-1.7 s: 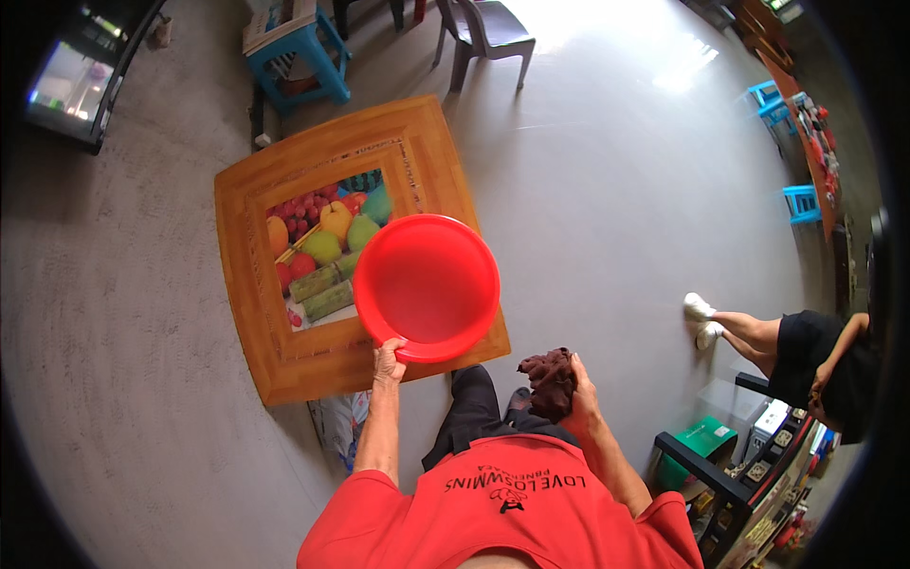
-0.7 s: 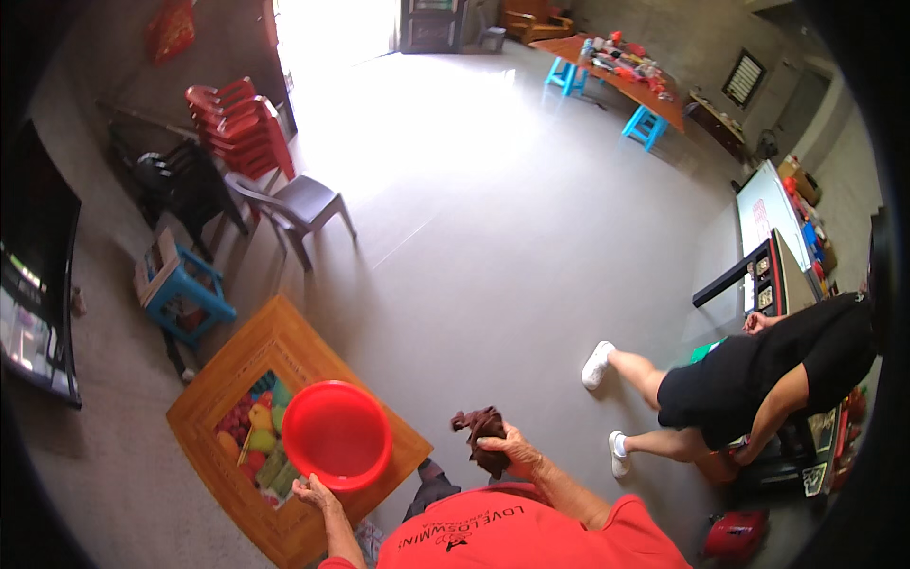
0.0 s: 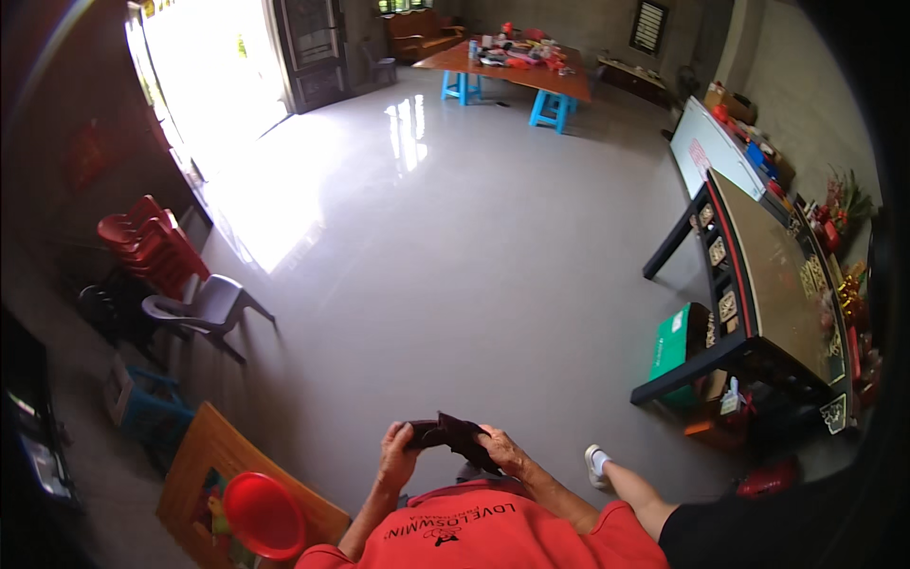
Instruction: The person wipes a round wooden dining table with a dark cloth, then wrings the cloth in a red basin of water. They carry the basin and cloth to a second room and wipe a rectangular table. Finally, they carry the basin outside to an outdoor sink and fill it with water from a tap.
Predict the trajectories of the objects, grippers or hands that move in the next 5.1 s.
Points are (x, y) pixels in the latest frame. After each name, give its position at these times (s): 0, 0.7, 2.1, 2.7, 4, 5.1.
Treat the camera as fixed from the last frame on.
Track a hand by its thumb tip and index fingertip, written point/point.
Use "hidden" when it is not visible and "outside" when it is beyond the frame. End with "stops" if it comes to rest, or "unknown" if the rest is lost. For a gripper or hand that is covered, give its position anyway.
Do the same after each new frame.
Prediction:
dark brown cloth: (452, 437) (590, 364) (779, 323) (779, 342) (770, 334) (804, 358)
left hand: (416, 424)/(421, 423) (578, 329)/(571, 333) (774, 299)/(776, 287) (762, 319)/(772, 301) (771, 325)/(776, 313) (779, 367)/(785, 347)
right hand: (475, 434)/(467, 432) (610, 380)/(610, 369) (775, 329)/(782, 319) (774, 337)/(782, 332) (766, 330)/(774, 324) (801, 344)/(807, 341)

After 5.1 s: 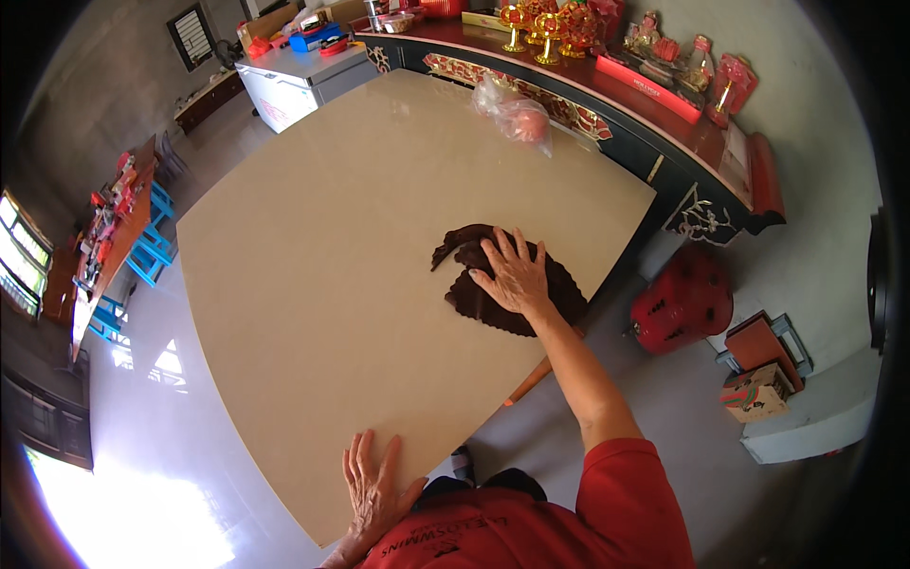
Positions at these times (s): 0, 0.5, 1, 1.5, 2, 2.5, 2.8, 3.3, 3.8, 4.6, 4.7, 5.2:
dark brown cloth: (509, 280) (536, 219) (583, 181) (610, 195) (465, 250) (408, 410) (413, 275) (259, 317) (314, 456) (316, 393) (315, 390) hidden
left hand: (424, 480)/(397, 441) (405, 478)/(380, 446) (394, 472)/(369, 446) (401, 464)/(375, 440) (420, 459)/(383, 434) (348, 483)/(312, 467) (324, 495)/(289, 488) (332, 493)/(292, 492) (295, 496)/(262, 509) outside outside outside
right hand: (476, 274)/(487, 242) (512, 213)/(520, 189) (571, 171)/(574, 155) (603, 201)/(605, 180) (431, 267)/(429, 228) (430, 450)/(393, 421) (391, 297)/(383, 253) (249, 348)/(228, 324) (324, 502)/(299, 508) (319, 405)/(307, 377) (323, 398)/(310, 362) (308, 538)/(292, 520)

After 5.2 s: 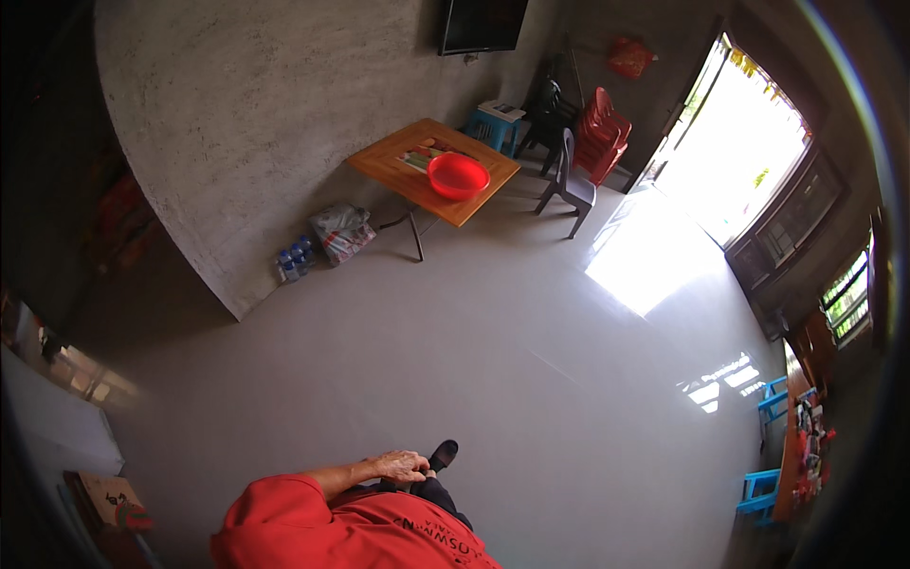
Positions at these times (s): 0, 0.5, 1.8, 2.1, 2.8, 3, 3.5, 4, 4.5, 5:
red plastic basin: (458, 176) (458, 176) (452, 181) (454, 187) (429, 175) (398, 177) (263, 232) (134, 292) (71, 310) (43, 298)
dark brown cloth: hidden hidden (394, 218) (408, 226) (400, 242) (377, 266) (284, 305) hidden hidden hidden
left hand: (425, 480)/(426, 469) (467, 389)/(463, 378) (392, 205)/(395, 213) (410, 217)/(405, 222) (398, 231)/(389, 238) (366, 251)/(365, 260) (265, 302)/(269, 304) (169, 331)/(163, 347) (100, 354)/(100, 361) (61, 332)/(61, 337)
right hand: (571, 546)/(587, 551) (619, 501)/(612, 509) (471, 217)/(467, 220) (465, 236)/(464, 221) (465, 194)/(452, 197) (432, 188)/(422, 197) (312, 223)/(297, 229) (181, 279)/(171, 289) (107, 299)/(103, 306) (69, 287)/(66, 290)

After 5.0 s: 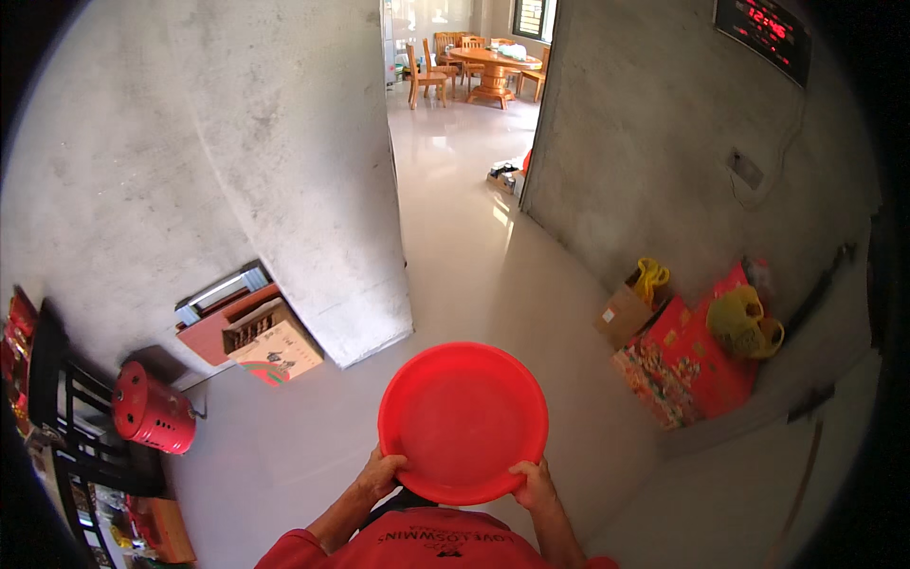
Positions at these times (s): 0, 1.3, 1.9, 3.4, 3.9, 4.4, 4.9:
red plastic basin: (462, 422) (470, 155) (432, 122) (387, 80) (378, 72) (351, 69) (318, 75)
left hand: (408, 465)/(412, 438) (454, 167)/(448, 167) (423, 132)/(417, 134) (375, 85)/(374, 87) (370, 77)/(368, 79) (345, 73)/(343, 75) (315, 78)/(311, 81)
right hand: (511, 471)/(508, 452) (504, 164)/(497, 160) (456, 120)/(451, 121) (401, 77)/(400, 80) (392, 67)/(389, 70) (365, 65)/(361, 67) (331, 70)/(327, 73)

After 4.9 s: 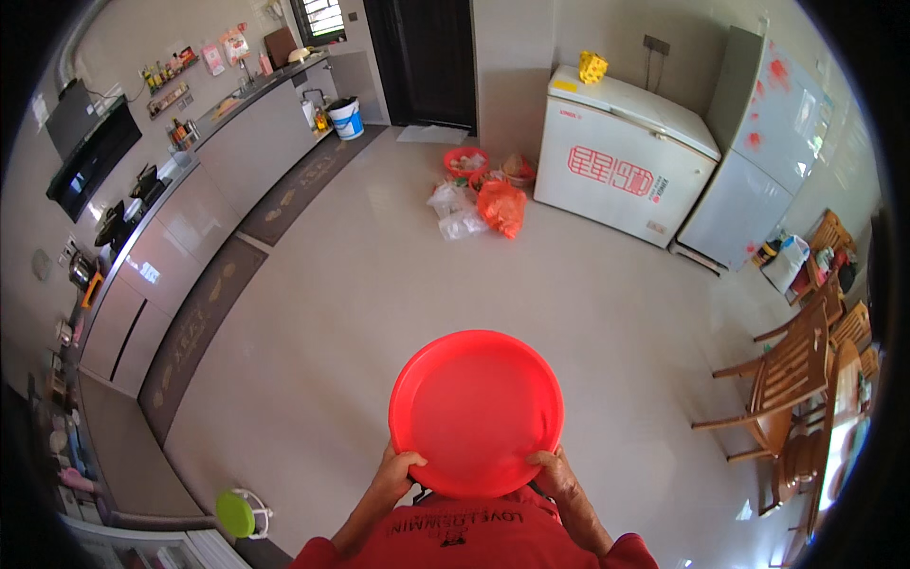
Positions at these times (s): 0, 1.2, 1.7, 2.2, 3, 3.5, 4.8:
red plastic basin: (476, 413) (368, 153) (370, 116) (373, 92) (384, 72) (393, 58) (386, 61)
dark panelled door: (425, 61) (425, 61) (425, 61) (425, 61) (425, 61) (425, 61) (402, 6)
left hand: (424, 459)/(421, 426) (342, 173)/(340, 169) (346, 129)/(348, 126) (356, 95)/(358, 99) (367, 78)/(370, 80) (377, 60)/(381, 63) (371, 65)/(373, 69)
right hand: (531, 455)/(522, 433) (396, 157)/(394, 153) (388, 117)/(389, 116) (392, 98)/(391, 96) (396, 74)/(398, 73) (397, 61)/(405, 61) (385, 25)/(385, 20)

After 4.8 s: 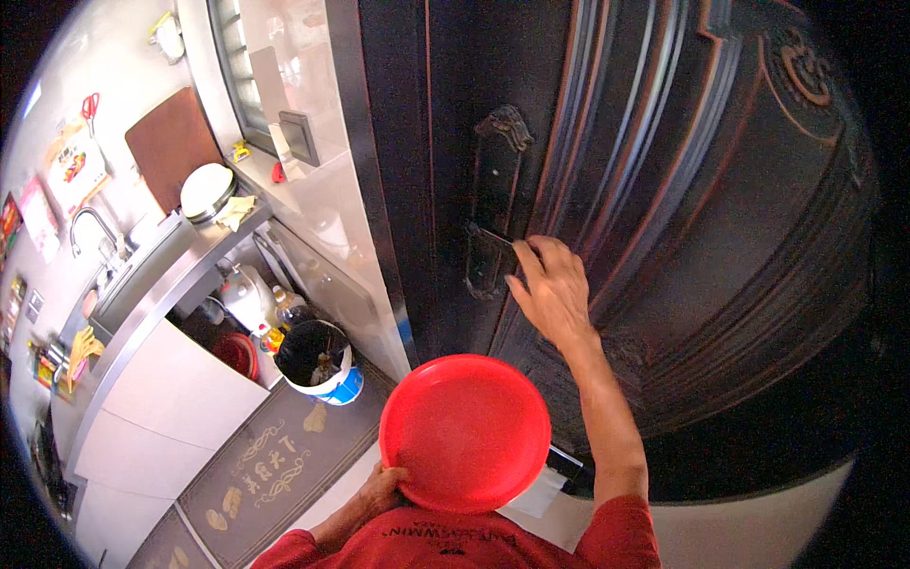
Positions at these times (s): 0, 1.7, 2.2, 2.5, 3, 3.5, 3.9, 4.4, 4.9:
red plastic basin: (465, 432) (496, 376) (509, 378) (514, 381) (519, 337) (503, 272) (512, 251) (537, 229) (566, 214)
dark panelled door: (668, 256) (648, 217) (653, 224) (665, 275) (695, 308) (691, 344) (676, 326) (694, 317) (692, 315)
left hand: (409, 476)/(413, 453) (458, 420)/(453, 403) (468, 423)/(467, 416) (477, 425)/(473, 414) (484, 370)/(482, 359) (476, 294)/(474, 289) (494, 269)/(489, 265) (521, 241)/(517, 235) (545, 214)/(546, 211)
right hand: (516, 283)/(526, 252) (505, 234)/(521, 222) (521, 216)/(528, 211) (534, 203)/(538, 195) (573, 178)/(578, 173) (606, 178)/(608, 175) (637, 180)/(644, 182) (687, 196)/(697, 193) (708, 197)/(711, 200)

